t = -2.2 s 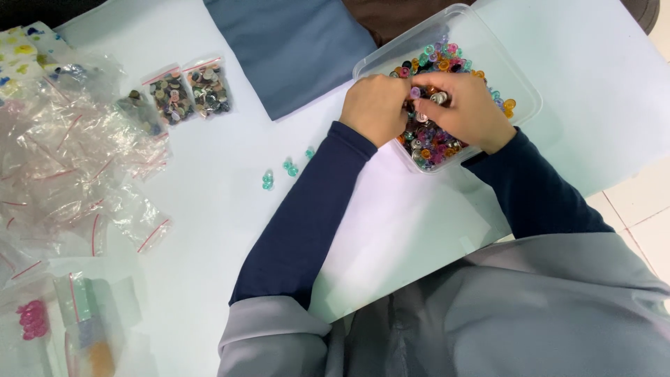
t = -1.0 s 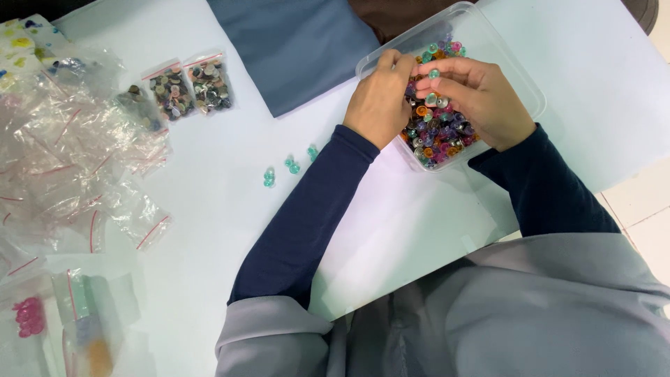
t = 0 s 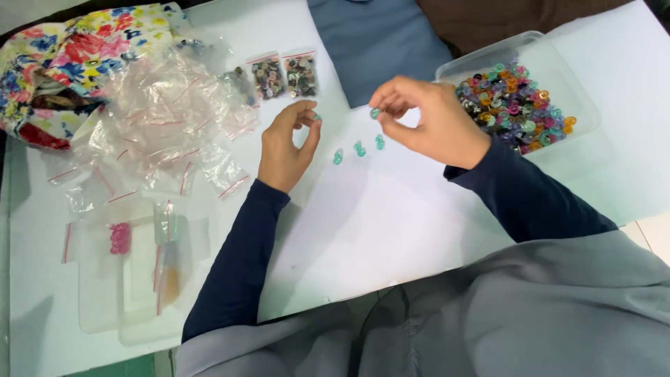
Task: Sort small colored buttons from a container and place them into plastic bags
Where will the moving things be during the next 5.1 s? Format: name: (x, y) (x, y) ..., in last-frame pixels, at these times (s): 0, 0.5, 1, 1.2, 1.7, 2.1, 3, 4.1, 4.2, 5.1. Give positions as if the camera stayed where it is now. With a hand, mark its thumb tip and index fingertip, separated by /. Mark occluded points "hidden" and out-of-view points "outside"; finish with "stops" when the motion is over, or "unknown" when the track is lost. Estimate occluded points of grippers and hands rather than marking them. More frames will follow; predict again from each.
pair of teal buttons: (315, 116) hidden hidden hidden (291, 169) stops
pair of teal buttons: (375, 113) (311, 165) (317, 163) (319, 162) (325, 160) stops
left hand: (317, 123)/(315, 103) (312, 174)/(311, 167) (304, 173)/(300, 165) (264, 171)/(260, 165) (237, 184)/(232, 180) (245, 178)/(242, 175) (273, 162)/(278, 159) (247, 150)/(283, 151) stops
right hand: (383, 119)/(376, 103) (317, 166)/(316, 163) (310, 163)/(302, 154) (281, 167)/(273, 159) (242, 189)/(238, 178) (248, 179)/(246, 175) (265, 161)/(259, 153) (267, 157)/(268, 154) (270, 156)/(269, 153) (274, 141)/(271, 141)

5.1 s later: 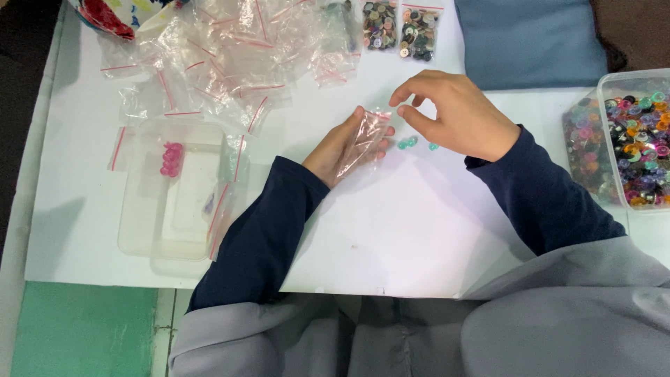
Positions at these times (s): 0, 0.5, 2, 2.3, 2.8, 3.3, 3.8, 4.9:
small clear zip bag: (364, 141) (362, 138) (417, 152) (424, 149) (418, 142) (423, 157) (419, 146) (423, 152)
pair of teal buttons: (407, 142) (406, 130) (413, 175) (417, 174) (410, 169) hidden hidden hidden
pair of teal buttons: (433, 147) hidden (453, 113) (423, 164) (415, 160) hidden hidden hidden
pair of teal buttons: (464, 142) (464, 142) (464, 142) (464, 142) (461, 127) (440, 131) hidden hidden
left hand: (358, 107)/(388, 121) (351, 102)/(387, 110) (414, 121)/(447, 131) (421, 115)/(455, 126) (409, 106)/(444, 118) (427, 129)/(453, 133) (414, 110)/(449, 124) (422, 122)/(450, 129)
right hand: (401, 109)/(393, 107) (414, 132)/(405, 128) (457, 121)/(452, 106) (468, 107)/(464, 111) (458, 138)/(457, 128) (445, 131)/(446, 137) (482, 145)/(485, 127) (466, 113)/(471, 93)

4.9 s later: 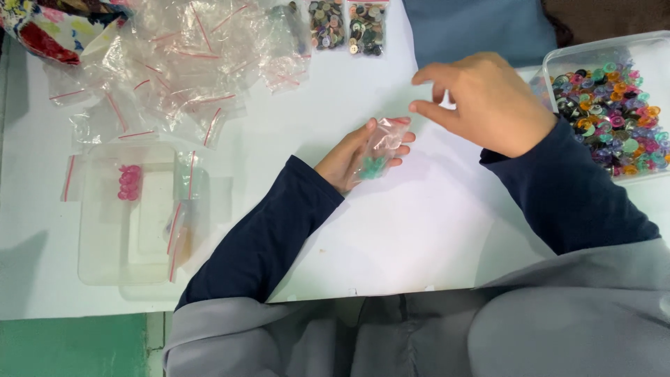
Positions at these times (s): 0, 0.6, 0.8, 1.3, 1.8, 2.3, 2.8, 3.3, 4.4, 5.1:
small clear zip bag: (380, 149) (374, 141) (375, 143) (377, 144) (381, 151) (369, 134) (404, 116) (404, 110) (413, 116) (412, 120)
pair of teal buttons: hidden (453, 134) (465, 158) (450, 145) hidden hidden hidden hidden hidden hidden
left hand: (372, 119)/(406, 123) (362, 105)/(399, 116) (362, 106)/(399, 118) (365, 108)/(402, 120) (373, 121)/(410, 133) (342, 100)/(384, 96) (394, 146)/(388, 112) (388, 143)/(386, 113) (389, 149)/(383, 140) (388, 148)/(386, 146)
right hand: (414, 106)/(417, 85) (452, 123)/(450, 118) (457, 134)/(462, 133) (453, 147)/(457, 148) (400, 132)/(398, 109) (371, 162)/(369, 149) (388, 138)/(384, 128) (392, 137)/(386, 124) (397, 136)/(394, 127) (397, 138)/(397, 127)

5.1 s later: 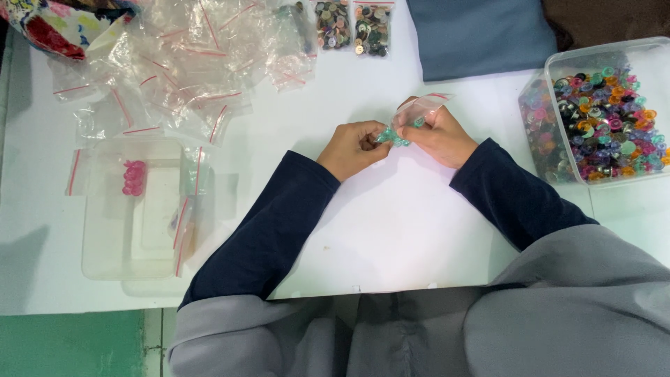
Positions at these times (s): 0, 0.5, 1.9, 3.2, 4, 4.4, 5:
small clear zip bag: (410, 118) (415, 116) (403, 107) (392, 114) (390, 112) (399, 112) (400, 119)
left hand: (386, 145)/(385, 144) (390, 138)/(387, 131) (377, 132)/(382, 118) (392, 138)/(389, 122) (387, 137)/(384, 129) (385, 126)/(385, 120) (390, 130)/(389, 129)
right hand: (395, 136)/(396, 125) (398, 135)/(399, 123) (406, 116)/(403, 111) (398, 117)/(396, 117) (401, 124)/(396, 126) (396, 126)/(395, 122) (391, 137)/(391, 126)

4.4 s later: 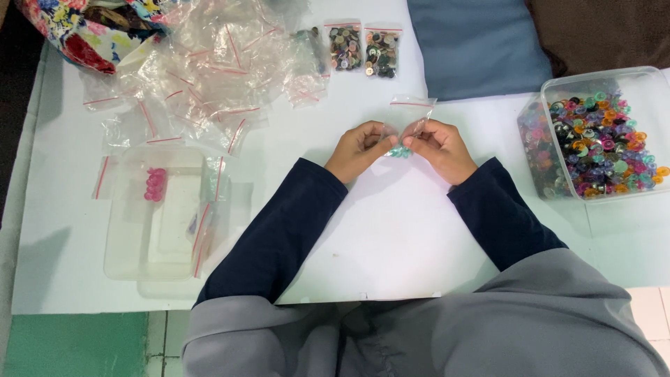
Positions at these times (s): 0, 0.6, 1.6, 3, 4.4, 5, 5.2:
small clear zip bag: (407, 127) (409, 133) (411, 123) (404, 128) (395, 166) stops
left hand: (395, 139)/(394, 134) (399, 144)/(397, 142) (400, 154)/(394, 144) (393, 138)/(392, 138) (386, 147)/(384, 153) (385, 138)/(382, 148) (387, 139)/(384, 149)
right hand: (405, 140)/(403, 136) (400, 150)/(400, 139) (410, 137)/(409, 129) (404, 145)/(402, 133) (408, 134)/(399, 142) (410, 130)/(409, 152) (414, 126)/(410, 148)

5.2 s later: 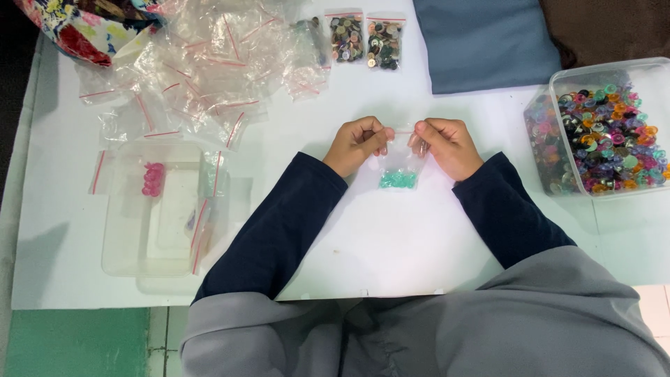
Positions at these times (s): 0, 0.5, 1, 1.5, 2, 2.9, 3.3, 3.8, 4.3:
small clear zip bag: (401, 159) (400, 166) (395, 159) (387, 141) (377, 145) (108, 246) (115, 245) (108, 247) (115, 240)
left hand: (388, 134)/(386, 145) (397, 140)/(396, 145) (391, 132)/(389, 138) (370, 108)/(374, 128) (378, 150)/(367, 152) (110, 263)/(102, 266) (114, 262)/(91, 259) (97, 272)/(53, 262) (126, 256)/(101, 249)
right hand: (417, 121)/(412, 143) (408, 134)/(407, 154) (410, 129)/(403, 151) (392, 159)/(394, 153) (386, 155)/(381, 149) (129, 237)/(131, 231) (136, 236)/(131, 222) (123, 221)/(119, 216) (119, 225)/(119, 221)

